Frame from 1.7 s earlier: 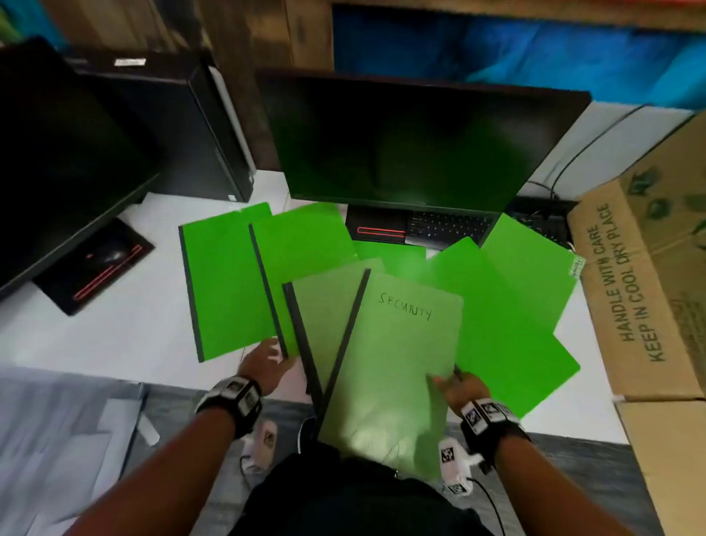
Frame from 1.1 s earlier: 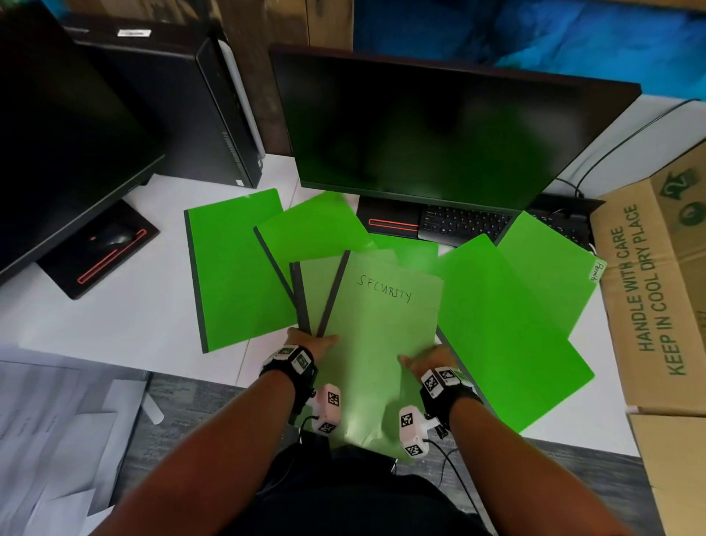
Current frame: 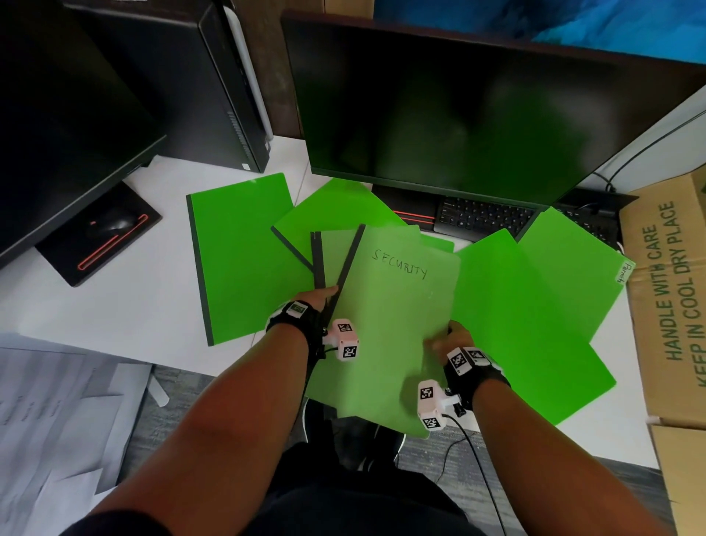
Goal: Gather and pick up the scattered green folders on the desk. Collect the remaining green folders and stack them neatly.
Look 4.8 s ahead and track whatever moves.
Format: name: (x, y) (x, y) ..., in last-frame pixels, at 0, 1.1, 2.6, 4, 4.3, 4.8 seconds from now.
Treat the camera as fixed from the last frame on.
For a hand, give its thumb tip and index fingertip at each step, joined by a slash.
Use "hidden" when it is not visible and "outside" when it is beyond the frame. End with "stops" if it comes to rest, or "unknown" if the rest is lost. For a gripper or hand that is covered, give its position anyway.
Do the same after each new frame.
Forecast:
pale green SECURITY folder bundle: (386, 326) (385, 336) (452, 319) (380, 324) (398, 328) (447, 328)
bright green folder with dark spine: (243, 257) (243, 257) (243, 257) (259, 259) (239, 280) (350, 308)
bright green folder with dark spine: (336, 216) (352, 212) (483, 194) (388, 202) (410, 204) (467, 184)
bright green folder with dark spine: (437, 243) hidden (349, 293) hidden (310, 291) hidden
left hand: (341, 284)/(328, 305) (322, 271)/(325, 282) (345, 340)/(314, 298) (267, 293)/(237, 298) (233, 312)/(222, 311) (295, 337)/(294, 312)
right hand: (428, 342)/(436, 333) (433, 336)/(440, 328) (477, 336)/(514, 359) (403, 329)/(411, 324) (422, 328)/(429, 316) (445, 303)/(446, 296)

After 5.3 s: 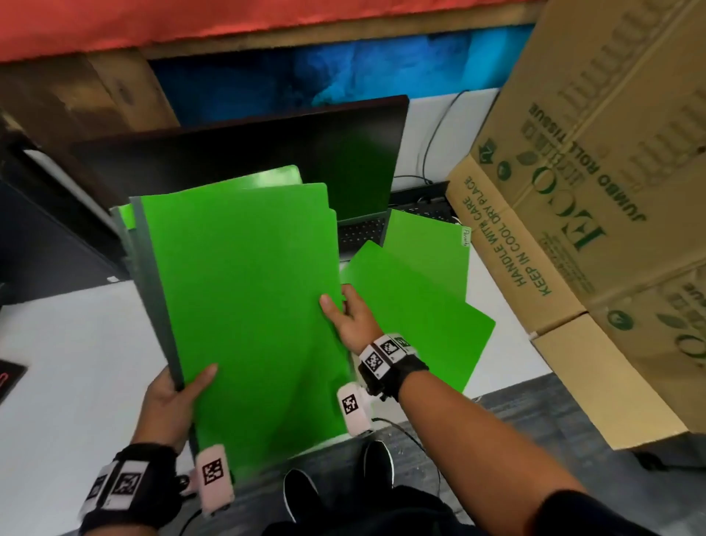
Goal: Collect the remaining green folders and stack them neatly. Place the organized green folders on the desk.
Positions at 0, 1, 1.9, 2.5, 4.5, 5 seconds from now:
bright green folder with dark spine: (248, 320) (314, 321) (255, 339) hidden hidden hidden
bright green folder with dark spine: (265, 179) (322, 193) (249, 201) hidden hidden hidden
bright green folder with dark spine: (417, 315) (417, 329) (456, 286) (291, 312) (172, 359) (123, 402)
light green folder labeled Permits: (428, 252) (424, 250) (535, 204) (354, 219) hidden hidden
left hand: (213, 368)/(211, 360) (278, 355)/(276, 341) (213, 370)/(209, 358) (171, 326)/(198, 321) (68, 386)/(73, 384) (36, 403)/(38, 409)
right hand: (319, 298)/(331, 289) (413, 295)/(460, 294) (531, 286)/(527, 294) (341, 312)/(344, 287) (207, 330)/(225, 318) (153, 374)/(170, 357)

